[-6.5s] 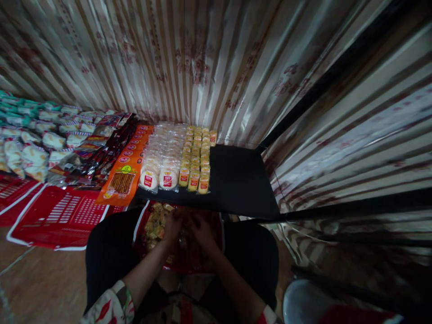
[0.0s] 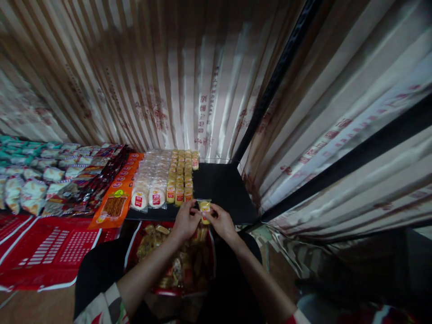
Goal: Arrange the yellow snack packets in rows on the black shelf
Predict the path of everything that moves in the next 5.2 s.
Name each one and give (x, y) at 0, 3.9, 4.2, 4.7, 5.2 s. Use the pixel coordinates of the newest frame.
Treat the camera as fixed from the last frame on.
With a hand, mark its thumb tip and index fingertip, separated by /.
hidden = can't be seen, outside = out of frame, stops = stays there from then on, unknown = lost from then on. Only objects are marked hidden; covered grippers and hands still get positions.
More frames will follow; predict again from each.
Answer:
yellow snack packet: (205, 212) (195, 165) stops
yellow snack packet: hidden hidden hidden (193, 245) (200, 234)
left hand: (197, 214)/(198, 204) (187, 266)/(186, 262) (185, 268)/(184, 261) (190, 250)/(194, 244) (196, 234)/(193, 227)
right hand: (203, 216)/(202, 210) (192, 263)/(187, 257) (189, 263)/(186, 254) (193, 245)/(195, 245) (206, 233)/(206, 232)

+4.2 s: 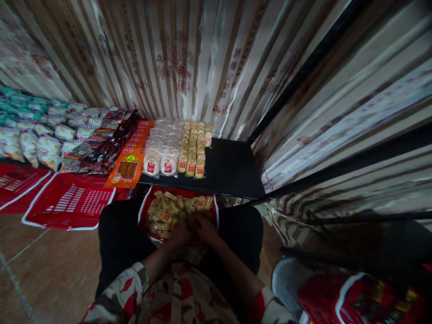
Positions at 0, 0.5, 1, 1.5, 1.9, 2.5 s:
yellow snack packet: hidden (201, 211) (209, 203) (212, 194) (221, 171) (212, 145)
left hand: (192, 228)/(190, 223) (199, 215)/(202, 210) (207, 202)/(203, 196) (210, 192)/(214, 183) (221, 171)/(221, 159) unknown
right hand: (196, 225)/(193, 218) (202, 211)/(203, 212) (218, 202)/(217, 201) (220, 199)/(218, 195) (225, 175)/(223, 169) (215, 150)/(214, 146)

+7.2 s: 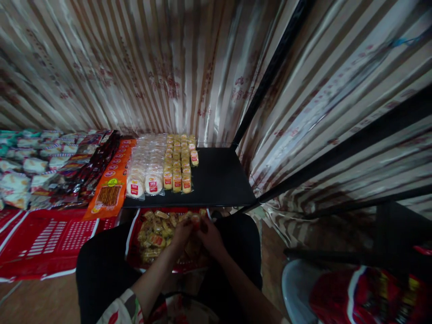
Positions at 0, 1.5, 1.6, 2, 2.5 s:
yellow snack packet: (196, 220) (197, 159) (196, 158) stops
right hand: (198, 230)/(197, 218) (199, 163)/(196, 156) (199, 162)/(197, 155) (198, 161)/(196, 155) (199, 164)/(200, 158)

